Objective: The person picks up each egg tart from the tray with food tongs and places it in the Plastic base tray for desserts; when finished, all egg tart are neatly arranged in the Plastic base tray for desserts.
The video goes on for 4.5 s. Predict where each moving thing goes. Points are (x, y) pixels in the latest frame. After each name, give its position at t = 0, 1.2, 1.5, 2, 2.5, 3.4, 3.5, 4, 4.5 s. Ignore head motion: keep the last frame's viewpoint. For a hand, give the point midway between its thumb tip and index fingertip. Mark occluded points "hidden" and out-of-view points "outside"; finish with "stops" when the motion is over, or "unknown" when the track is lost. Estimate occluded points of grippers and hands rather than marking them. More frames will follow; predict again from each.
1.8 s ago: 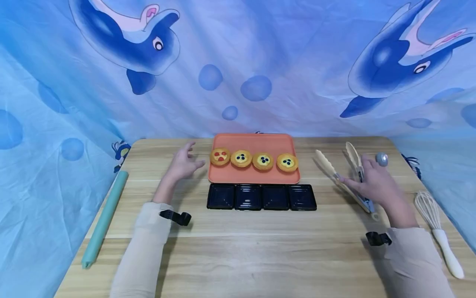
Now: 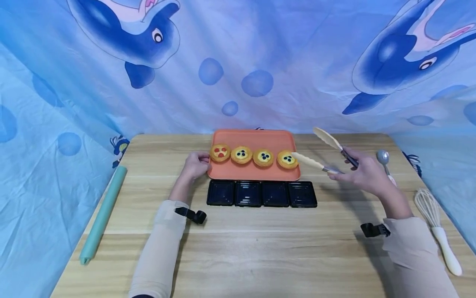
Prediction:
food tongs with cream tips: (331, 157) (313, 165) (318, 167) (334, 180) (333, 193) (332, 189) (333, 184) (311, 159) (287, 155)
egg tart with blueberries: (288, 160) (288, 159) (291, 160) (305, 175) (304, 189) stops
right hand: (335, 161) (315, 167) (320, 168) (338, 183) (339, 197) (338, 192) (338, 186) (315, 161) (291, 156)

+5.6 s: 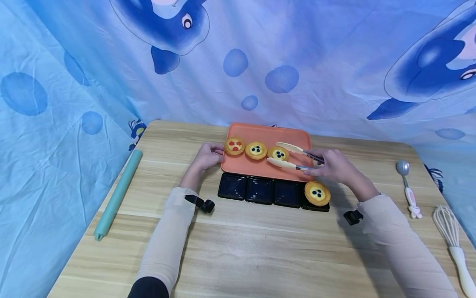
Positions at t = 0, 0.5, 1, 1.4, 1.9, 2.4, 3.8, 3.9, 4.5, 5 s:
food tongs with cream tips: (299, 160) (307, 159) (318, 173) (320, 188) (318, 196) (317, 195) (294, 148) (289, 148) (278, 152) (281, 152)
egg tart with blueberries: (278, 155) (284, 154) (292, 167) (292, 181) (290, 189) stops
right hand: (302, 163) (310, 161) (324, 177) (326, 193) (323, 200) (322, 198) (295, 148) (290, 149) (279, 154) (282, 154)

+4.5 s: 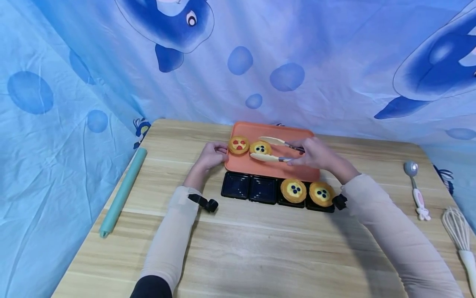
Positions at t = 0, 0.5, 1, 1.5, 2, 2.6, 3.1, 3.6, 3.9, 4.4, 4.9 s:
food tongs with cream tips: (283, 151) (285, 152) (291, 149) (297, 155) (297, 161) (292, 177) (290, 179) (290, 189) (290, 191) (290, 192) (291, 186)
egg tart with blueberries: (260, 150) (263, 149) (267, 145) (268, 164) (264, 176) (264, 176) (265, 176) (264, 186) (263, 188) stops
right hand: (283, 154) (286, 153) (292, 151) (300, 157) (300, 163) (295, 181) (293, 183) (294, 193) (294, 194) (293, 194) (294, 189)

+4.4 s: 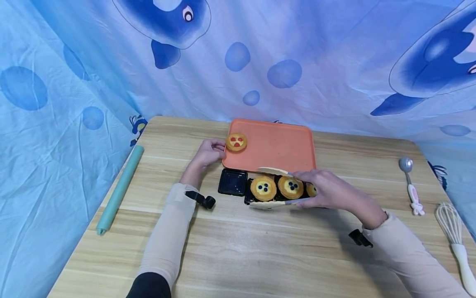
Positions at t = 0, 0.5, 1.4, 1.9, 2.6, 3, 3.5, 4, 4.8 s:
food tongs with cream tips: (287, 189) (288, 183) (264, 142) (260, 146) (261, 144) (267, 144) (267, 160) (261, 175) (259, 180)
egg tart with red fruit: (237, 142) (237, 142) (237, 142) (237, 142) (237, 139) (241, 140) (238, 157) (232, 174) (230, 179)
right hand: (291, 191) (292, 186) (264, 142) (260, 147) (261, 145) (267, 146) (269, 163) (263, 178) (260, 181)

